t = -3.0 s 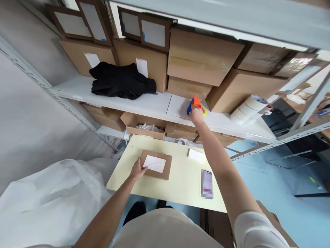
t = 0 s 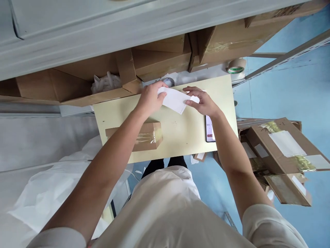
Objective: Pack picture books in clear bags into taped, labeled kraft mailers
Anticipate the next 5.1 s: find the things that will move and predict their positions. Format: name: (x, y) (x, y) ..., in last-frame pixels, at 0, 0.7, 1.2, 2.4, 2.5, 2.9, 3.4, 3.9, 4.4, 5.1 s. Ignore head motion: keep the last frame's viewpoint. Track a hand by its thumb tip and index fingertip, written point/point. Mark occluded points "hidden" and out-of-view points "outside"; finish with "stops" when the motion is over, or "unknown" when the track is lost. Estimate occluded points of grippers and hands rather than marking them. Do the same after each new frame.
white shipping label: (174, 100) (169, 107) (160, 98) (51, 240) (49, 237) (39, 239) (54, 223) (45, 214) (81, 186) (130, 164)
label backing paper: hidden hidden hidden hidden hidden hidden hidden hidden (53, 171) (42, 82)
left hand: (167, 94)/(168, 88) (178, 98)/(177, 102) (161, 81)/(160, 86) outside/(63, 240) outside/(68, 237) outside outside/(77, 246) (71, 243)/(82, 242) (58, 188)/(58, 193) (48, 87)/(55, 87)
right hand: (185, 101)/(183, 96) (183, 104)/(184, 105) (197, 98)/(200, 80) (80, 237)/(64, 233) (76, 242)/(62, 235) outside/(61, 247) (87, 233)/(74, 230) (75, 243)/(77, 229) (99, 189)/(110, 184) (134, 181)/(144, 176)

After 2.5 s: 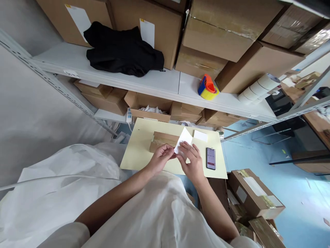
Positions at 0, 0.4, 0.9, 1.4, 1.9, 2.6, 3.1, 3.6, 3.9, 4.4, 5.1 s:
white shipping label: (184, 141) (170, 145) (169, 146) (166, 141) (170, 141) (183, 146) (177, 140) (182, 147) (176, 155) (169, 142) (169, 143)
label backing paper: hidden hidden hidden hidden (163, 130) (147, 101) hidden hidden hidden hidden hidden
left hand: (176, 151)/(174, 153) (178, 156)/(178, 157) (177, 155)/(177, 158) (175, 156)/(176, 160) (156, 140)/(155, 142) (148, 103)/(149, 104) (178, 150)/(178, 148) (169, 146)/(168, 148) (165, 153)/(164, 155) (159, 141)/(156, 137) (158, 141)/(157, 137)
right hand: (178, 156)/(176, 149) (178, 157)/(173, 154) (178, 157)/(171, 155) (175, 158)/(173, 155) (181, 143)/(181, 146) (189, 151)/(189, 154) (183, 143)/(182, 146) (194, 148)/(195, 144) (187, 155)/(186, 160) (178, 145)/(177, 147) (178, 146)/(181, 139)

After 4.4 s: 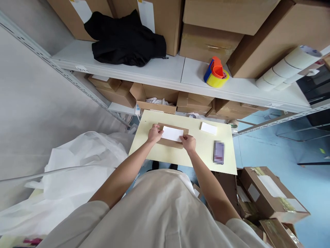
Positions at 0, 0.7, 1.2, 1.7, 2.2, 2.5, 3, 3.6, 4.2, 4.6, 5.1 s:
small taped kraft mailer box: (172, 136) (171, 137) (172, 137) (171, 138) (181, 145) (222, 180) outside outside hidden hidden hidden
white shipping label: (173, 134) (172, 134) (172, 135) (172, 139) (182, 146) (222, 181) outside hidden hidden hidden hidden
left hand: (162, 132)/(160, 128) (161, 132)/(161, 128) (168, 136)/(169, 127) (163, 137)/(157, 129) (169, 137)/(167, 131) (211, 165)/(208, 155) (324, 240)/(316, 221) (217, 176)/(214, 170) (126, 163)/(128, 162) (119, 180)/(121, 177) (70, 238)/(61, 245)
right hand: (181, 137)/(181, 138) (181, 138)/(185, 130) (172, 139)/(180, 130) (186, 144)/(192, 141) unknown

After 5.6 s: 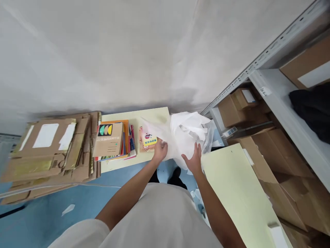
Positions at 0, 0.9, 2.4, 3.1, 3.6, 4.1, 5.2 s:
large white plastic bag: (183, 136) (195, 133) stops
pink and yellow picture book: (149, 137) (149, 137) (152, 137) (182, 156) (242, 202) (265, 229) (280, 221)
left hand: (166, 143)/(167, 136) (192, 144)/(189, 134) (147, 150)/(147, 143) (170, 151)/(171, 154) (232, 199)/(227, 197) (260, 227)/(253, 222) (276, 218)/(268, 214)
right hand: (183, 154)/(196, 142) (193, 139)/(190, 138) (157, 143)/(158, 140) (190, 146)/(193, 138) (269, 220)/(260, 212) outside/(285, 239) (311, 237)/(302, 228)

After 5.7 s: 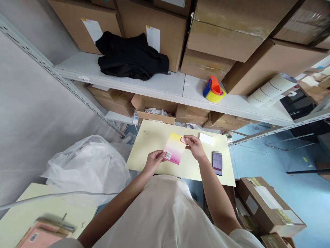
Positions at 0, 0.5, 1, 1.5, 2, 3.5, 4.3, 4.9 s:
pink and yellow picture book: (175, 148) (179, 149) (181, 149) (177, 148) (177, 148) (148, 128) stops
left hand: (166, 152)/(167, 153) (169, 158)/(170, 155) (171, 158)/(171, 157) (169, 156)/(169, 155) (167, 156)/(168, 154) (141, 135)/(143, 133) (142, 135)/(142, 131) (167, 127)/(167, 122)
right hand: (185, 138)/(184, 137) (191, 139)/(190, 140) (185, 143)/(182, 133) (186, 140)/(186, 139) (186, 143)/(185, 141) (153, 133)/(152, 130) (156, 133)/(157, 131) (194, 134)/(195, 134)

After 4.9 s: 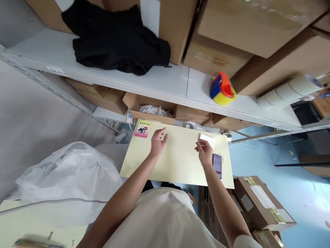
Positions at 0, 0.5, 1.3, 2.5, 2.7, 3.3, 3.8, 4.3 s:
orange and blue tape dispenser: (223, 89) (219, 90) (210, 150) (200, 160) stops
large white plastic bag: (70, 179) (70, 179) (70, 179) (70, 179) (70, 179) (70, 179) (70, 179) (68, 190)
left hand: (167, 134)/(167, 128) (223, 91)/(214, 83) (210, 160)/(203, 150) (199, 165)/(194, 163) (191, 165)/(187, 162) (149, 192)/(146, 189) (75, 212)/(57, 209) (90, 209)/(89, 200)
right hand: (198, 142)/(198, 141) (233, 92)/(231, 90) (215, 161)/(219, 152) (207, 167)/(209, 161) (213, 165)/(214, 158) (166, 180)/(161, 179) (84, 194)/(65, 191) (80, 204)/(74, 209)

